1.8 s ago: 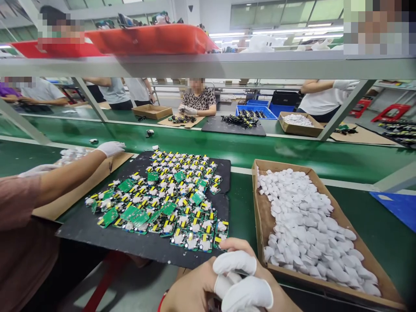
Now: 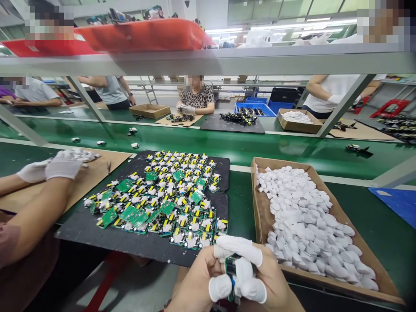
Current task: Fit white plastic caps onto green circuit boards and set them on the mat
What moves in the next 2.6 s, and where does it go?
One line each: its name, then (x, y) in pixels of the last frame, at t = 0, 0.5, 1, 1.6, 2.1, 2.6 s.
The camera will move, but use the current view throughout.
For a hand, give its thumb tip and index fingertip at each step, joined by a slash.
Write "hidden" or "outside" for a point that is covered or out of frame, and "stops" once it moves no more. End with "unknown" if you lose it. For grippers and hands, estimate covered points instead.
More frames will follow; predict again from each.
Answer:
green circuit board: (232, 273) (235, 278) (235, 270) (224, 289) (226, 296) (235, 297)
white plastic cap: (243, 272) (245, 276) (247, 270) (232, 299) (235, 303) (244, 304)
left hand: (235, 284)/(246, 258) outside/(232, 250) (233, 290)/(239, 248) outside/(248, 281) outside/(240, 292) outside/(252, 294)
right hand: (245, 302)/(222, 245) (235, 306)/(223, 266) outside/(227, 257) outside/(216, 285) outside/(226, 275) outside/(226, 301)

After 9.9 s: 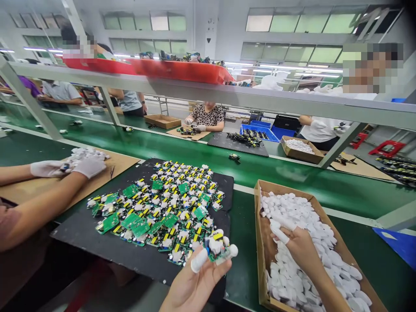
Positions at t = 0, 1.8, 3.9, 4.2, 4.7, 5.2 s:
green circuit board: (218, 247) outside outside outside (233, 311) (239, 304)
white plastic cap: (276, 227) outside outside outside outside (248, 305)
left hand: (207, 247)/(212, 241) outside/(243, 285) unknown
right hand: (270, 232)/(269, 227) outside outside outside/(227, 285) outside/(225, 283) (249, 302)/(225, 266)

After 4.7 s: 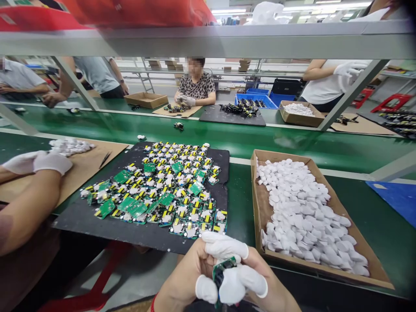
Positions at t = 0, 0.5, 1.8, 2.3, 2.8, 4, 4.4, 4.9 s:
green circuit board: (223, 274) (229, 267) (232, 266) (239, 276) (242, 282) (239, 286) (235, 276) (231, 272)
white plastic cap: (231, 286) (237, 267) (238, 259) (246, 278) (249, 283) (246, 292) (242, 282) (239, 277)
left hand: (210, 306)/(236, 256) (233, 272)/(249, 261) (229, 256)/(238, 256) (250, 298)/(243, 245) outside/(245, 257) outside/(242, 264) (232, 288)/(234, 242) (234, 278)/(237, 252)
right hand: (240, 275)/(215, 250) (238, 264)/(216, 235) (238, 262)/(213, 236) (254, 274)/(220, 272) outside/(218, 283) outside/(217, 288) (239, 299)/(214, 260) outside/(210, 255)

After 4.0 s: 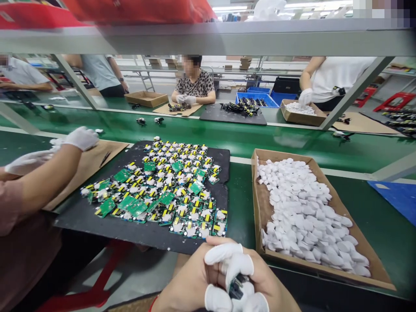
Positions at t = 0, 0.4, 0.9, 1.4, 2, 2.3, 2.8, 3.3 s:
left hand: outside/(242, 264) (231, 289)/(234, 242) (234, 278)/(236, 252) (220, 259)/(235, 262) (224, 263)/(233, 245) (217, 256)/(232, 249) (227, 264)/(234, 244) (228, 277)/(236, 247)
right hand: outside/(215, 289) (238, 300)/(213, 260) outside/(209, 255) (238, 263)/(216, 242) (216, 298)/(208, 254) (235, 296)/(225, 251) (220, 299)/(226, 254) (229, 292)/(223, 252)

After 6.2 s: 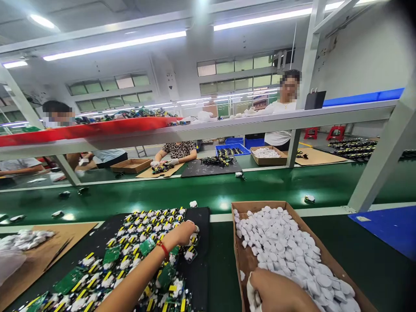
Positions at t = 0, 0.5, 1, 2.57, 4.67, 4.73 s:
green circuit board: (194, 234) (181, 239) outside outside outside outside
white plastic cap: hidden hidden (247, 256) hidden outside outside
left hand: (197, 241)/(198, 235) (182, 246)/(188, 231) outside/(157, 303) outside outside outside
right hand: (246, 302)/(243, 295) (256, 272)/(252, 269) (247, 266)/(241, 255) unknown

